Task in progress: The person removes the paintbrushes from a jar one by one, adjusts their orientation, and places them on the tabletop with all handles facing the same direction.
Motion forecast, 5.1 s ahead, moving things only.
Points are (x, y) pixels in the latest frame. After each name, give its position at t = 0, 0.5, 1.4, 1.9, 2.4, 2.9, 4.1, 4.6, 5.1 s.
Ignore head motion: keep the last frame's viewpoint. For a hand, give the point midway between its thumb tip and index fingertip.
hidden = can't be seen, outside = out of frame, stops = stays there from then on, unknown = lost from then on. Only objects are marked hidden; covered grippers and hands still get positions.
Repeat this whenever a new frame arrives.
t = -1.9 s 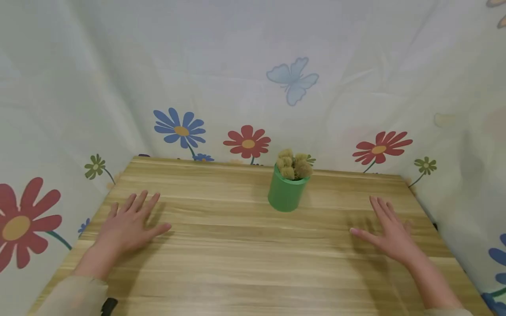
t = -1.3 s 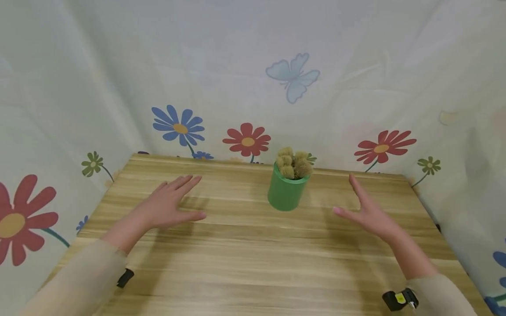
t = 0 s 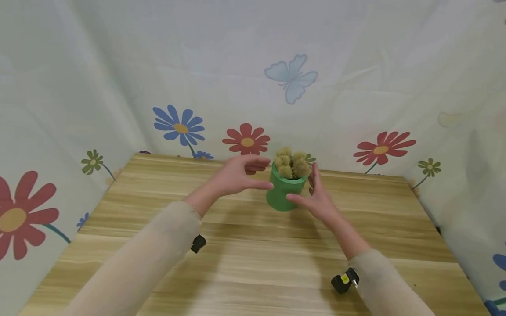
narrow orange-handled paintbrush: hidden hidden hidden (290, 174) (288, 170) (283, 163) (217, 187) (195, 224) (187, 246)
left hand: (266, 173) (274, 172) (278, 170) (281, 171) (280, 157) (271, 140) (209, 158) (194, 192) (189, 212)
right hand: (296, 176) (294, 174) (290, 172) stops

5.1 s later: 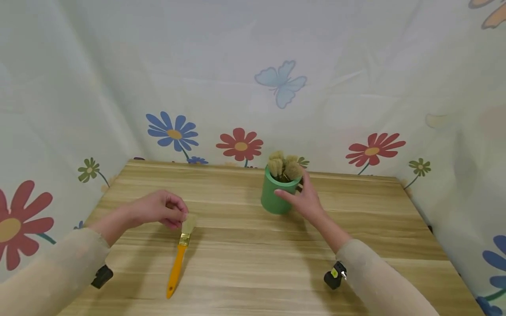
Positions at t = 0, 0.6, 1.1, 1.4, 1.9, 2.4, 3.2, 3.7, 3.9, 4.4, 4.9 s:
narrow orange-handled paintbrush: (181, 251) (180, 254) (177, 261) (176, 261) (174, 265) stops
left hand: (184, 216) (182, 221) (181, 226) (180, 226) (179, 216) (192, 194) (238, 172) (257, 167) (261, 165) (265, 164) (269, 163)

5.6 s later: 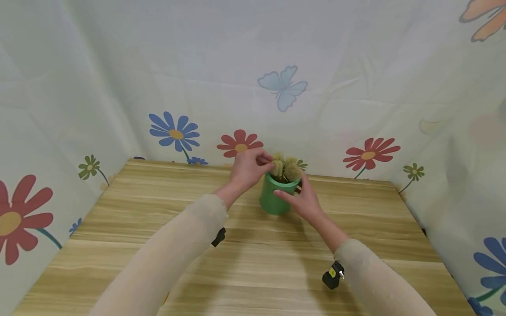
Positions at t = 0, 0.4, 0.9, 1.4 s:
narrow orange-handled paintbrush: (277, 169) (275, 168) (273, 162) (266, 148)
left hand: (269, 163) (269, 155) (266, 141) (254, 120)

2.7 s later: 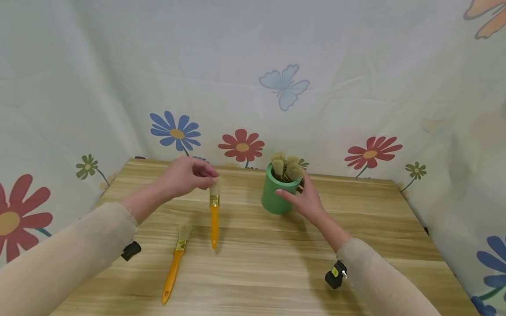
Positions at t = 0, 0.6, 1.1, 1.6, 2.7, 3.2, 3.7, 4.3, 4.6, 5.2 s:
narrow orange-handled paintbrush: (215, 212) (209, 235) (204, 250) (203, 255) (202, 259) stops
left hand: (213, 180) (211, 201) (208, 216) (208, 221) (207, 207) (224, 183) (245, 169) (266, 165) (269, 163) (273, 162)

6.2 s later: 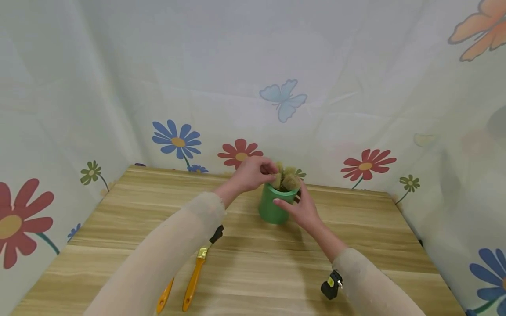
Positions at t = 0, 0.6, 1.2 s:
left hand: (271, 176) (273, 168) (266, 151)

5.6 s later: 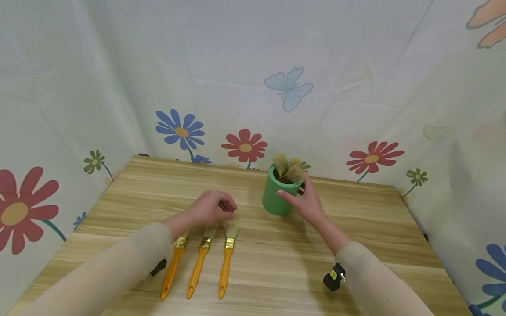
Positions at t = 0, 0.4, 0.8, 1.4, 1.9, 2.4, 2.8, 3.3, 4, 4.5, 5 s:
wide orange-handled paintbrush: (296, 175) (296, 175) (296, 175) (296, 175) (296, 175) (296, 175) (298, 175) (293, 173) (284, 164) (282, 158) (278, 151)
left hand: (230, 213) (231, 198) (242, 179) (263, 166) (282, 167) (291, 170) (292, 171) (289, 167) (283, 143) (279, 134) (272, 125)

